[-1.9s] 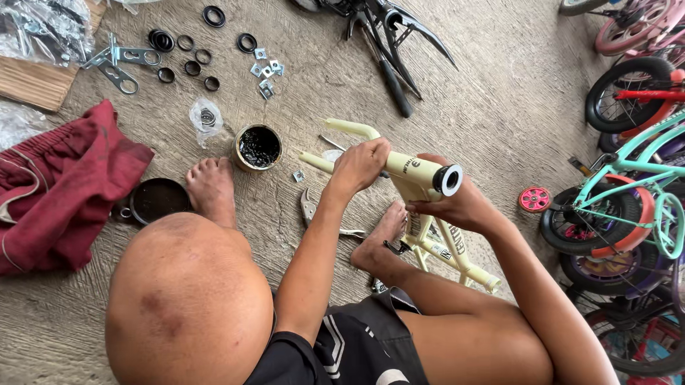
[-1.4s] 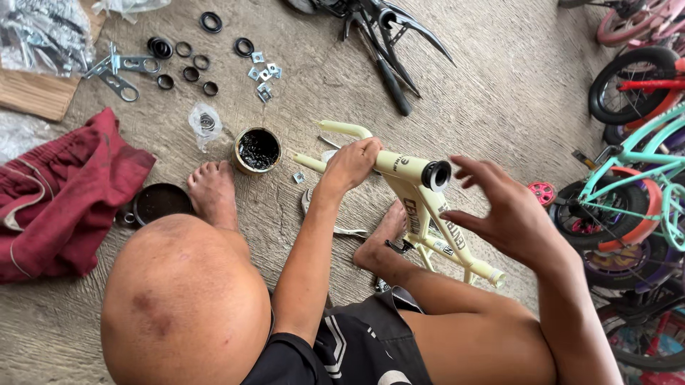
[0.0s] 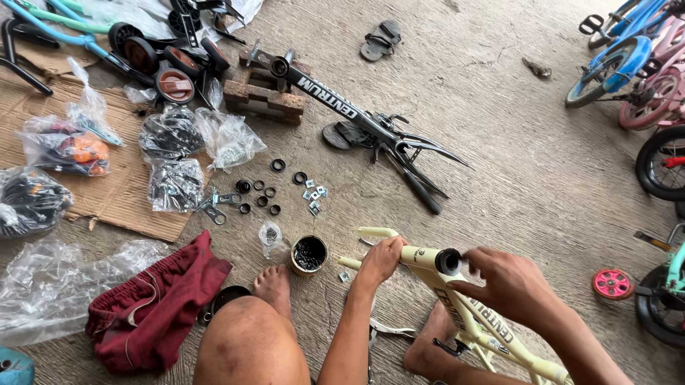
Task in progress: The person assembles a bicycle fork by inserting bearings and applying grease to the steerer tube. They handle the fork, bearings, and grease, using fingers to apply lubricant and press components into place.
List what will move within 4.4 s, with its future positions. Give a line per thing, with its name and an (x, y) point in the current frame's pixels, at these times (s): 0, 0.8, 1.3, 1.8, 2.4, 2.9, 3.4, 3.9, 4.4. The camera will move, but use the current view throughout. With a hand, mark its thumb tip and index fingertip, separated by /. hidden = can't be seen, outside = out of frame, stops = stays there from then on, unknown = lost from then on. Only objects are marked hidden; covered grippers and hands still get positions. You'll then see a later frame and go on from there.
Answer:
cream bicycle frame: (467, 299) (465, 301) (465, 300) (467, 304) (469, 309) (469, 314) stops
right hand: (451, 291)/(467, 270) (452, 303)/(468, 283) (453, 300)/(461, 245) (454, 292)/(467, 237) (449, 294)/(461, 230) (455, 299)/(473, 283) (461, 310)/(477, 300) (456, 310)/(454, 256) (454, 299)/(460, 234)

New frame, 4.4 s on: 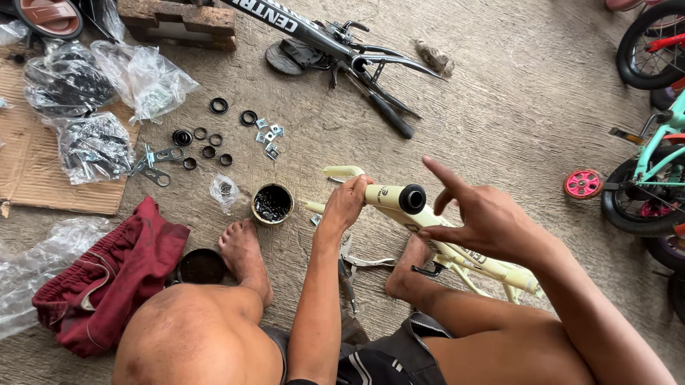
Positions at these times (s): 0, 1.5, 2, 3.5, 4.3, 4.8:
cream bicycle frame: (441, 240) (509, 270) (503, 270) (494, 267) (376, 206) (449, 262)
black threaded headset cup: (413, 198) (402, 212) (402, 213) (390, 209) (403, 206) (404, 205)
left hand: (363, 175)/(373, 189) (348, 185)/(362, 198) (345, 188)/(361, 200) (351, 188)/(363, 199) stops
right hand: (417, 235)/(422, 158) (386, 236)/(401, 198) (396, 235)/(412, 191) (384, 216)/(417, 212) (383, 217)/(415, 203) (385, 217)/(403, 193)

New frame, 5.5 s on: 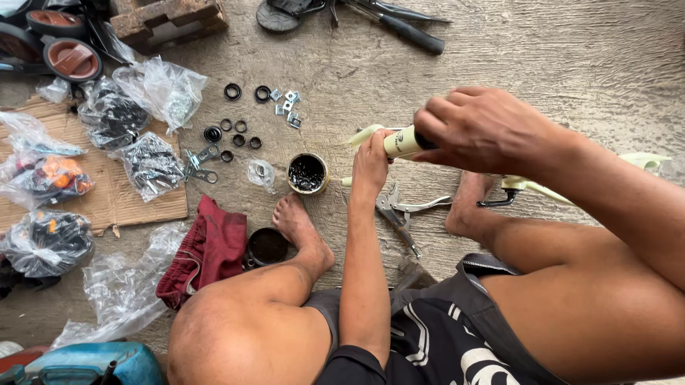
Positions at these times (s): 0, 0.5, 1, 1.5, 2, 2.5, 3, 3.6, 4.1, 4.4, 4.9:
cream bicycle frame: (512, 182) (414, 142) (410, 147) (412, 144) (407, 146) (408, 146) (411, 145) (505, 171) (504, 173) (513, 175) (492, 159)
cream bicycle fork: (367, 147) (369, 146) (371, 144) (371, 142) (370, 143) (369, 143) (370, 143) (371, 143) (374, 141) (374, 144) (383, 149)
black threaded headset cup: (424, 137) (434, 134) (435, 142) (437, 138) (431, 143) (433, 141) (432, 141) (431, 140) (447, 132) (446, 135) (486, 117)
left hand: (378, 132)/(397, 137) (381, 131)/(398, 137) (384, 134)/(400, 136) (382, 131)/(401, 137) (381, 134)/(399, 138) (380, 135)/(397, 138) (383, 135)/(400, 137) (390, 134)/(400, 130) (398, 137)/(402, 127) (394, 134)/(405, 130) (404, 126)/(423, 129)
right hand: (402, 167)/(421, 124) (433, 160)/(474, 135) (424, 168)/(440, 129) (439, 163)/(475, 139) (420, 174)/(427, 124) (429, 166)/(456, 136) (428, 161)/(461, 130) (409, 173)/(421, 132) (432, 162)/(452, 123) (435, 160)/(444, 118) (480, 110)/(504, 102)

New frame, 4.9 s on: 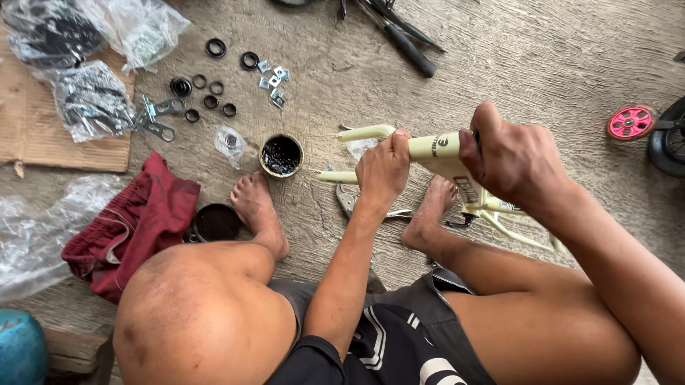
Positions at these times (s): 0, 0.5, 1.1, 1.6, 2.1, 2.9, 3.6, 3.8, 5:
cream bicycle frame: (467, 182) (472, 187) (470, 192) (466, 186) (471, 195) (469, 200) (459, 187) (460, 181) (440, 152)
cream bicycle fork: (369, 150) (367, 147) (371, 144) (370, 147) (367, 144) (370, 141) (359, 143) (357, 140) (361, 128)
black threaded headset cup: (474, 142) (489, 160) (491, 180) (487, 161) (476, 177) (478, 178) (446, 139) stops
left hand: (397, 132)/(410, 141) (406, 126)/(401, 146) (402, 127)/(393, 142) (388, 132)/(385, 138) (392, 128)/(388, 136) (390, 128)/(388, 134) (376, 124)/(383, 136) (372, 123)/(371, 133) (167, 121)/(128, 110)
right hand: (473, 135)/(494, 133) (467, 167)/(488, 145) (467, 189)/(511, 171) (459, 162)/(495, 164) (451, 199)/(494, 164) (452, 187)/(499, 173) (438, 188)/(448, 159) (438, 184)/(454, 158) (433, 161)/(438, 141)

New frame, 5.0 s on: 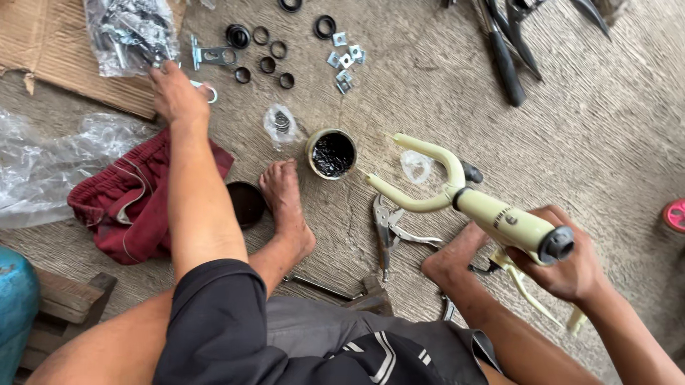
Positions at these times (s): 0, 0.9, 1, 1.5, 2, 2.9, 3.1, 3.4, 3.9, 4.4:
cream bicycle frame: (518, 244) (526, 276) (528, 279) (531, 291) (546, 299) (543, 294) (540, 290) (543, 292) (535, 289) (534, 293)
cream bicycle fork: (433, 176) (433, 226) (433, 228) (439, 236) (441, 244) (437, 242) (434, 237) (435, 239) (433, 233) (437, 237)
metal reflector bracket with ring hole: (201, 91) (679, 316) (646, 298) (578, 269) (578, 286) (578, 285) (574, 284) (585, 286) (581, 265) (575, 273)
left hand: (207, 85)/(166, 60) (652, 259)/(634, 223) (621, 248)/(612, 218) (548, 234)/(537, 208) (559, 254)/(550, 232) (561, 250)/(562, 234) (560, 256)/(556, 237) (557, 250)/(560, 235) (569, 259)/(593, 208) (555, 261)/(627, 214)
right hand: (508, 252)/(518, 228) (508, 264)/(518, 234) (509, 268)/(517, 232) (507, 273)/(519, 235) (508, 277)/(524, 244) (511, 272)/(522, 232) stops

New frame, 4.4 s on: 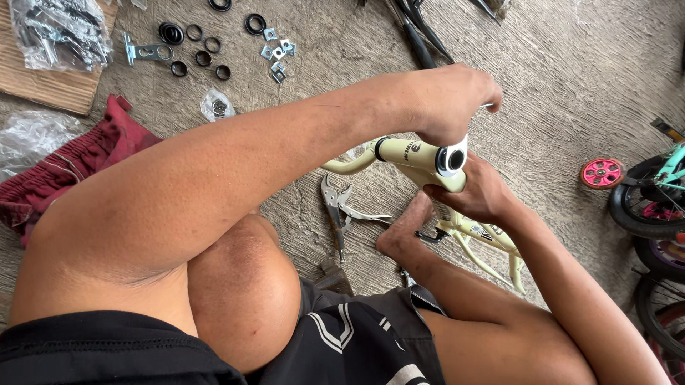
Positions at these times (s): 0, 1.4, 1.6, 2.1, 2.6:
cream bicycle frame: (449, 205) (458, 203) (458, 203) (458, 210) (482, 204)
cream bicycle fork: (355, 161) (360, 161) (361, 162) (357, 163) (381, 115)
metal reflector bracket with ring hole: (455, 148) (454, 158) (447, 171) (459, 159) (450, 156)
left hand: (445, 150)/(492, 102) (429, 160)/(417, 150) (422, 160)/(420, 158) (442, 145)/(431, 148) (444, 148)/(433, 141)
right hand: (427, 190)/(437, 159) (437, 187)/(448, 163) (435, 187)/(443, 168) (435, 195)/(441, 172) (477, 182)/(474, 160)

